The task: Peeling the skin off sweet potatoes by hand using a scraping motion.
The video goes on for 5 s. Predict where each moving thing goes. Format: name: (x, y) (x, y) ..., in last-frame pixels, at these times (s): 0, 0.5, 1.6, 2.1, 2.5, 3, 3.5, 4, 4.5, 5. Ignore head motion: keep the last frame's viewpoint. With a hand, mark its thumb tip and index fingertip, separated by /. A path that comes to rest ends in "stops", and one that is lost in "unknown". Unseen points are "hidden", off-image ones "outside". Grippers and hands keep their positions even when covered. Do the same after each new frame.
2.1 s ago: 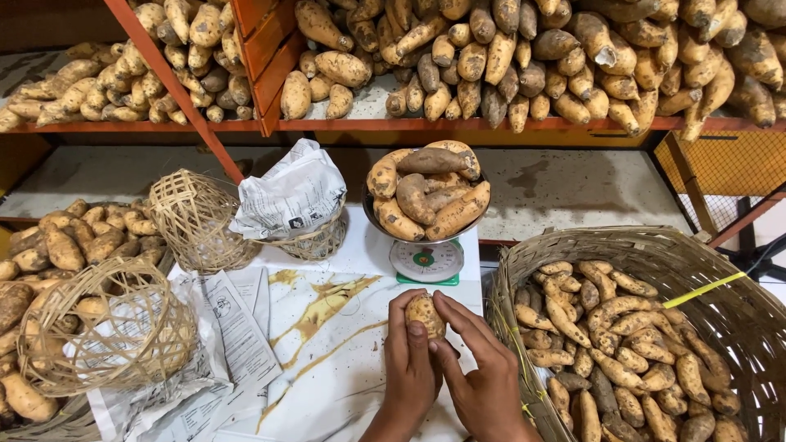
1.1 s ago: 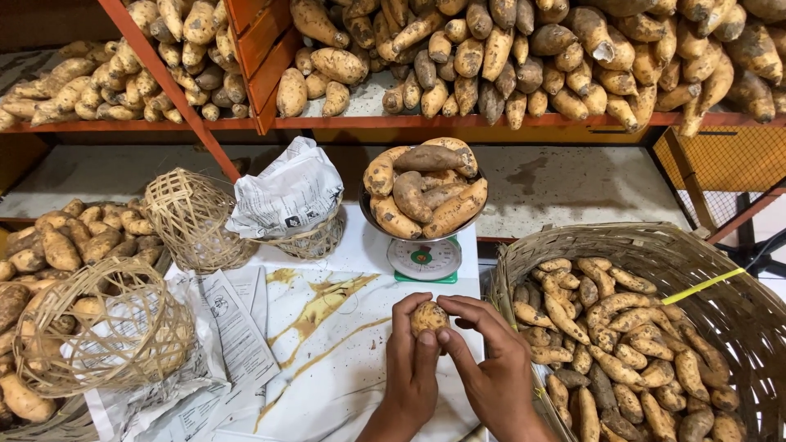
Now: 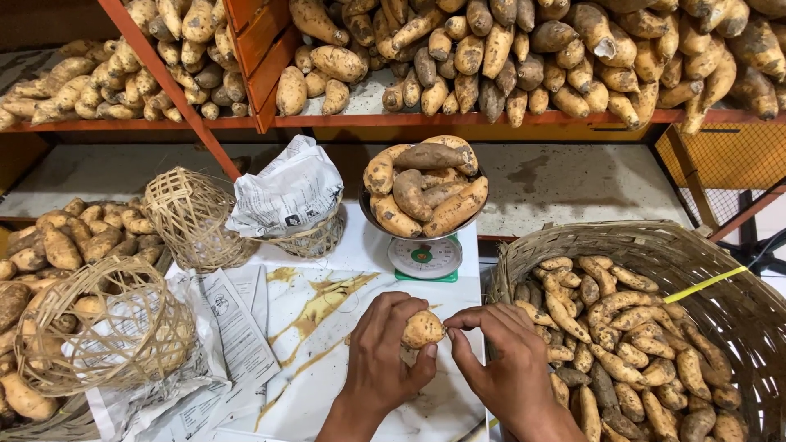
long tapered tan sweet potato: (420, 330) (424, 333) (428, 349) (445, 357) (450, 358) (452, 352) (436, 312) (432, 336) (416, 341) (429, 312)
left hand: (432, 339)/(424, 307) (437, 344)/(426, 309) (407, 307)/(449, 324) (421, 312)/(445, 304) (425, 312)/(455, 314) (440, 316)/(449, 319) (436, 312)/(407, 278) (414, 294)/(429, 282) (400, 288)/(414, 305) (431, 312)/(400, 277)
right hand: (455, 329)/(450, 325) (463, 332)/(464, 331) (431, 330)/(429, 284) (428, 327)/(426, 280) (456, 295)/(426, 278) (464, 295)/(424, 294) (440, 318)/(446, 279) (438, 327)/(422, 320) (424, 340)/(415, 313) (431, 321)/(434, 284)

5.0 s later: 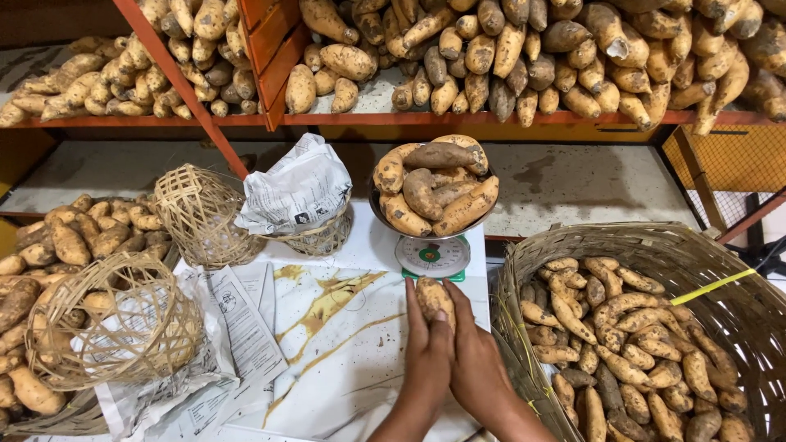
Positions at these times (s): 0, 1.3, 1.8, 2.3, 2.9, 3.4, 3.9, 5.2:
long tapered tan sweet potato: (437, 313) (444, 336) (428, 344) (436, 314) (448, 334) (426, 343) (436, 330) (442, 327)
left hand: (440, 313)/(408, 278) (447, 302)/(445, 278) (412, 288)/(428, 309) (434, 312)/(412, 285) (465, 321)/(440, 271) (391, 286)/(428, 300) (419, 302)/(447, 310) (426, 307)/(450, 285)
right hand: (440, 322)/(442, 286) (458, 321)/(436, 308) (441, 341)/(430, 319) (443, 321)/(442, 284) (455, 320)/(451, 338) (439, 329)/(412, 334) (441, 324)/(427, 310) (439, 315)/(424, 301)

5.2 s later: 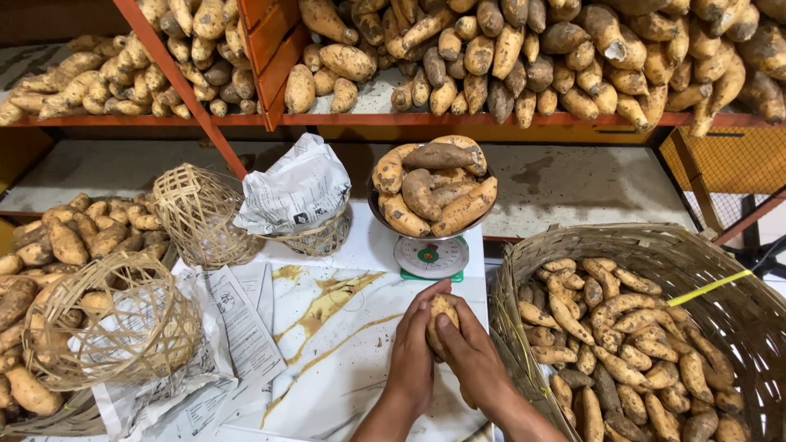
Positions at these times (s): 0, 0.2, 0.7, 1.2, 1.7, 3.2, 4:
long tapered tan sweet potato: (441, 325) (444, 327) (441, 329) (454, 329) (462, 337) (442, 342) (460, 349)
left hand: (425, 305)/(450, 284) (429, 312)/(455, 286) (428, 321)/(450, 309) (443, 311)/(441, 284) (469, 327)/(444, 296) (413, 306)/(446, 309) (433, 312)/(455, 299)
right hand: (439, 314)/(424, 300) (448, 315)/(435, 306) (450, 322)/(429, 317) (452, 305)/(438, 305) (475, 299)/(448, 314) (434, 322)/(434, 284) (469, 296)/(443, 305)

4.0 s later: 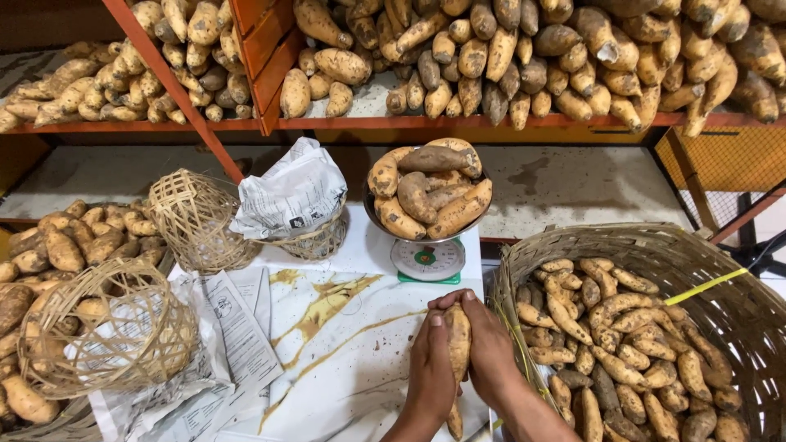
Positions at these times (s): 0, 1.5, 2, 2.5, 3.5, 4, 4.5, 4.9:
long tapered tan sweet potato: (457, 350) (427, 322) (432, 325) (434, 322) (450, 337) (449, 333) (445, 331) (455, 342)
left hand: (430, 313)/(452, 299) (399, 293)/(429, 278) (405, 294)/(448, 294) (413, 298)/(441, 295) (437, 307)/(444, 285) (443, 308)/(434, 273) (429, 315)/(438, 291) (438, 312)/(446, 292)
right hand: (466, 297)/(439, 305) (428, 335)/(439, 295) (436, 325)/(431, 300) (439, 318)/(430, 299) (454, 307)/(431, 316) (454, 305)/(443, 302) (444, 311)/(429, 301) (461, 286)/(438, 310)

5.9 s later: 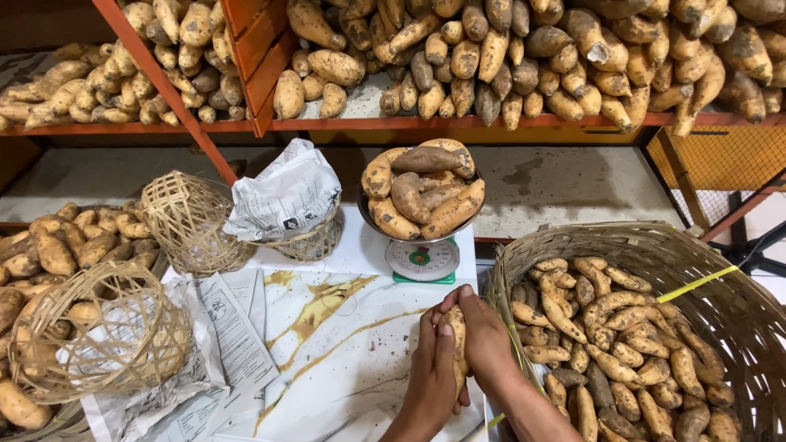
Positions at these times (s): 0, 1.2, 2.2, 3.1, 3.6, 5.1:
long tapered tan sweet potato: (457, 346) (458, 358) (428, 327) (422, 342) stops
left hand: (446, 323)/(456, 308) (441, 321)/(456, 305) (406, 297)/(413, 311) (412, 292)/(422, 295) (415, 296)/(424, 304) (390, 283)/(419, 282)
right hand: (465, 287)/(440, 312) (460, 293)/(439, 308) (425, 336)/(430, 286) (433, 330)/(421, 299) (433, 333)/(417, 305) (429, 334)/(415, 332)

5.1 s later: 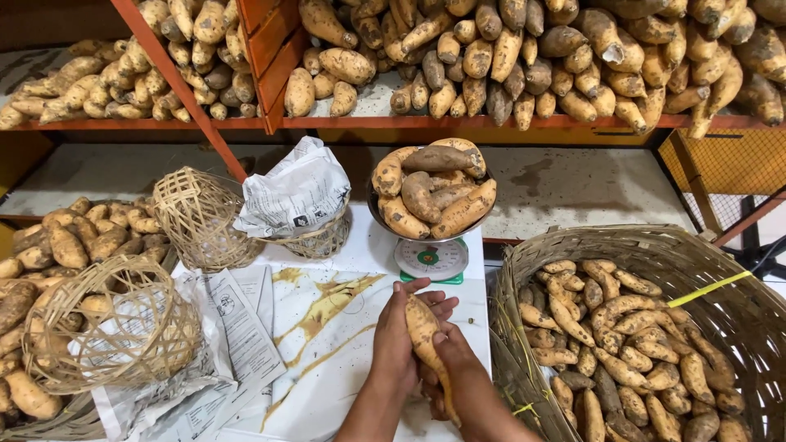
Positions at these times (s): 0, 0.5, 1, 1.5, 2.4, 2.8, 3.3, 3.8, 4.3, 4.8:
long tapered tan sweet potato: (426, 343) (428, 319) (418, 318) (447, 346) (456, 350) (435, 334) (438, 328) (447, 342) (454, 345) (446, 357)
left hand: (399, 282)/(427, 282) (419, 299)/(418, 289) (399, 294)/(431, 298) (429, 319)/(453, 326) (439, 318)/(454, 313) (424, 303)/(443, 307) (419, 302)/(442, 301) (426, 313)/(450, 303) (414, 308)/(433, 312) (422, 312)/(459, 316)
right hand: (437, 334)/(423, 332) (430, 325)/(435, 283) (411, 367)/(407, 312) (465, 298)/(432, 295) (454, 299)/(446, 307) (428, 334)/(440, 290) (437, 321)/(440, 284) (436, 313)/(429, 293) (468, 295)/(431, 313) (456, 295)/(433, 283)

